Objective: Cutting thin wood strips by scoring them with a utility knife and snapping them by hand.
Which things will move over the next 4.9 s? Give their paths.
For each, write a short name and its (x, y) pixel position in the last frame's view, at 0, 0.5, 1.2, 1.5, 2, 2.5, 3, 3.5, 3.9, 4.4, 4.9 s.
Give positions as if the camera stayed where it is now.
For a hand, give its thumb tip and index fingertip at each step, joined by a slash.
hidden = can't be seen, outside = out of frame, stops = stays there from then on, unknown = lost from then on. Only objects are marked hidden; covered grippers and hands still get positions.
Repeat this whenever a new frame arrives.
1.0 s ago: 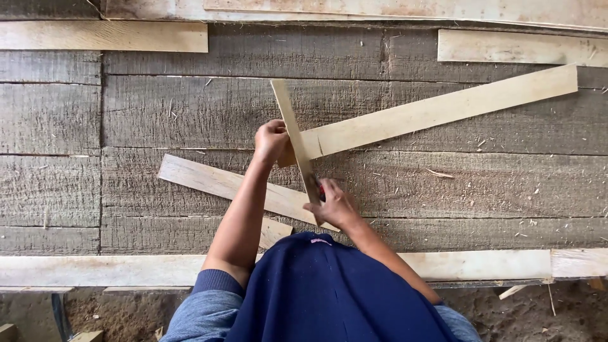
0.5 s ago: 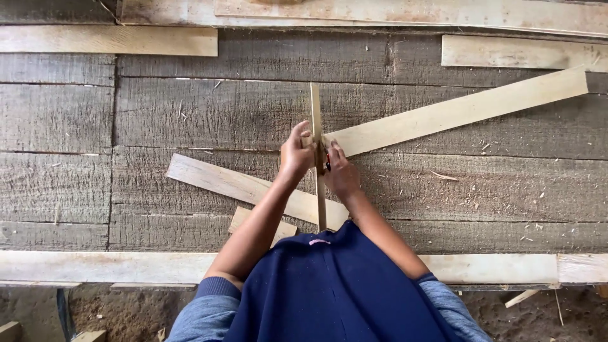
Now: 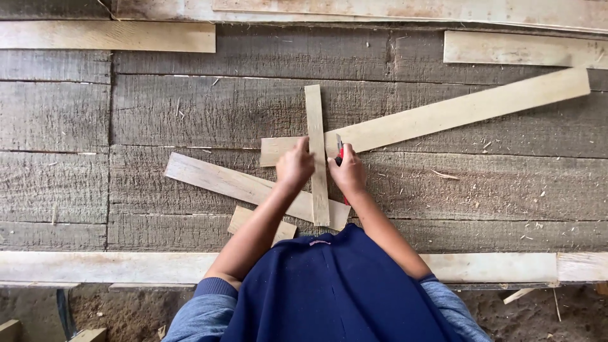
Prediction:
long pale wood strip: (454, 112) (459, 113) (405, 131) (383, 114) (365, 110) (360, 95) (347, 88) (343, 84) stops
narrow wooden slat: (317, 156) (331, 160) (346, 170) (328, 172) (311, 184) (307, 172) (307, 172) (307, 172) (303, 170) (337, 165) (331, 166)
red utility knife: (341, 154) (364, 137) (403, 121) (374, 119) (320, 113) (306, 96) (296, 89) (292, 87) (304, 111) (362, 113) (328, 137)
left hand: (315, 154)/(309, 139) (322, 181)/(329, 174) (270, 123)/(264, 114) (245, 102)/(239, 93) (234, 98)/(211, 81) (267, 104)/(259, 86) (263, 98)/(245, 80) (260, 96)/(240, 77) (260, 95)/(239, 77) (263, 99)/(240, 80) (263, 99)/(239, 80)
right hand: (329, 159)/(340, 153) (366, 149)/(367, 122) (386, 112)/(395, 111) (358, 118)/(372, 102) (321, 121)/(313, 95) (305, 110)/(301, 85) (295, 102)/(289, 78) (293, 98)/(287, 75) (289, 119)/(305, 102) (353, 114)/(366, 105) (309, 139)/(336, 116)

